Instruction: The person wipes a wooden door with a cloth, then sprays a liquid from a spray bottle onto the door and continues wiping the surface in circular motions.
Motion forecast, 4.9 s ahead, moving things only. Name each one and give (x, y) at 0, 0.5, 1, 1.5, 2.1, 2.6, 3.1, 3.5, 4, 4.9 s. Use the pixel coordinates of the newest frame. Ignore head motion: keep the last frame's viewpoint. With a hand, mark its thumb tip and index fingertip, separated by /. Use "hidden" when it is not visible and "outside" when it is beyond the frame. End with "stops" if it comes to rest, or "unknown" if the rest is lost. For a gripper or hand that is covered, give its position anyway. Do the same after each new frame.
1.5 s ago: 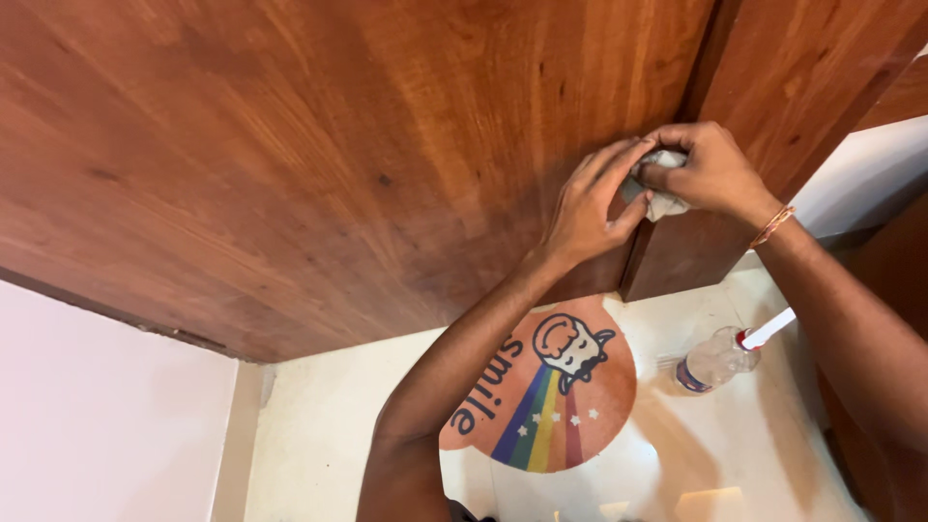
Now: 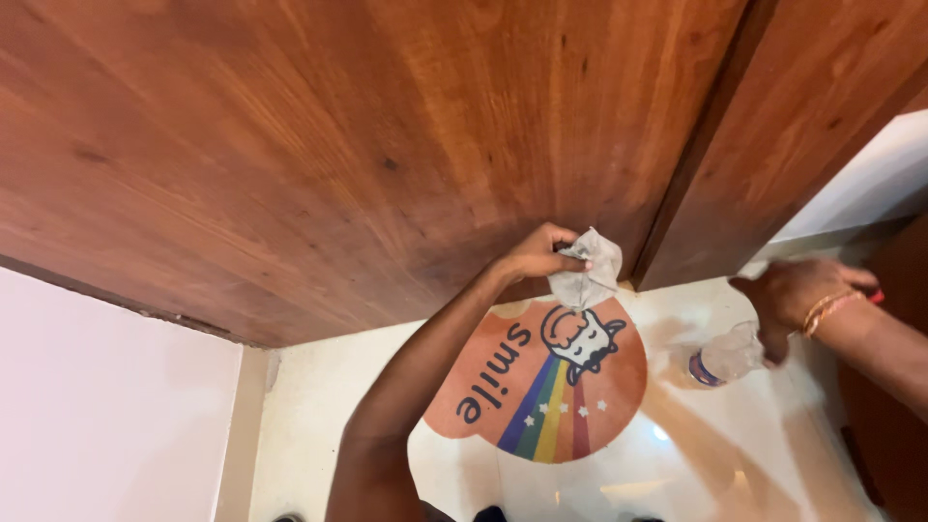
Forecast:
light grey cleaning cloth: (586, 270) (612, 275) (606, 244) (544, 259) (427, 145) (360, 113) (361, 143) (361, 143) (377, 141) (445, 128)
clear spray bottle with red and white nozzle: (734, 352) (677, 321) (577, 227) (542, 260) (502, 256) (486, 259) (495, 263) (487, 276) (487, 276) (640, 301)
left hand: (590, 270)/(592, 258) (606, 286)/(618, 266) (595, 256)/(602, 232) (534, 264)/(545, 241) (415, 137)/(409, 127) (346, 108)/(325, 87) (376, 156)/(383, 106) (376, 160)/(380, 113) (393, 159)/(395, 111) (461, 149)/(473, 101)
right hand: (790, 361)/(748, 293) (723, 273)/(702, 273) (618, 206)/(595, 127) (551, 222)/(531, 166) (521, 250)/(499, 193) (511, 243)/(495, 178) (513, 240)/(497, 178) (507, 255)/(489, 189) (506, 256)/(487, 195) (648, 291)/(643, 249)

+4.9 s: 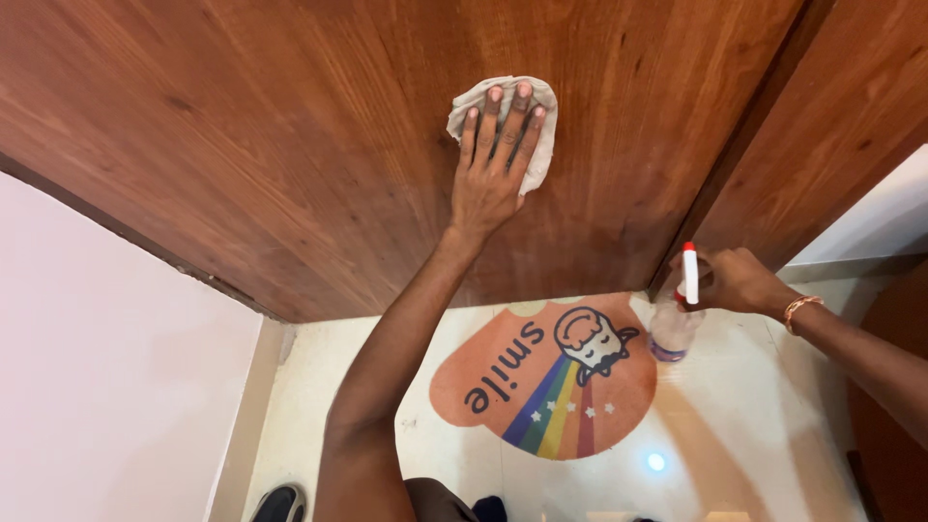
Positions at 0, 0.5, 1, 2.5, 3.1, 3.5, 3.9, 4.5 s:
light grey cleaning cloth: (505, 130) (514, 129) (516, 129) (613, 117) (469, 128) (634, 98) (553, 97) (631, 114)
clear spray bottle with red and white nozzle: (676, 313) (723, 325) stops
left hand: (515, 152)/(537, 107) (521, 154)/(548, 105) (532, 166)/(551, 108) (593, 148)/(632, 105) (488, 161)/(494, 109) (615, 142)/(640, 89) (544, 126)/(561, 77) (604, 148)/(638, 101)
right hand: (679, 306)/(676, 266) (734, 318)/(723, 274) (779, 305)/(740, 273) (613, 185)/(627, 123) (515, 182)/(500, 135) (603, 173)/(623, 116) (548, 180)/(547, 121) (593, 182)/(624, 110)

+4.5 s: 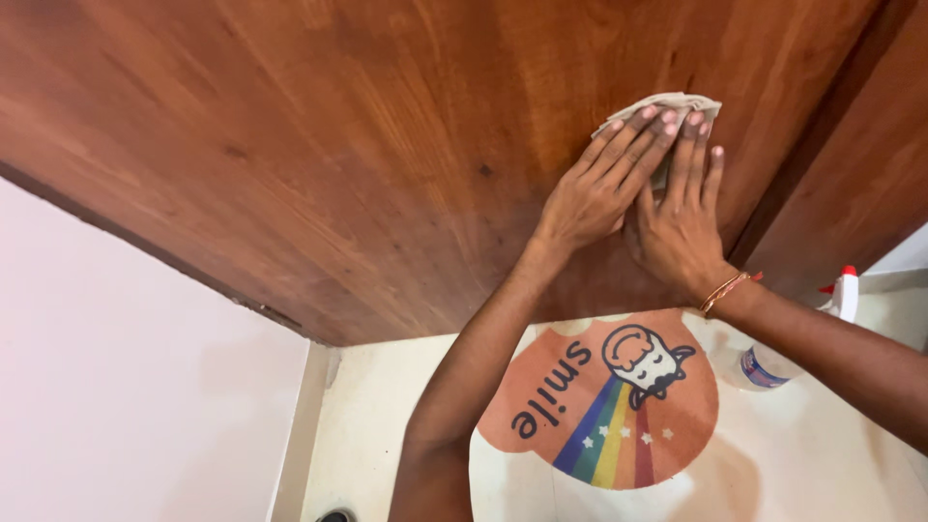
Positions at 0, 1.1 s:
light grey cleaning cloth: (663, 136) (622, 95)
left hand: (635, 171)/(670, 124) (602, 144)/(620, 99)
right hand: (626, 206)/(655, 132) (645, 157)/(637, 115)

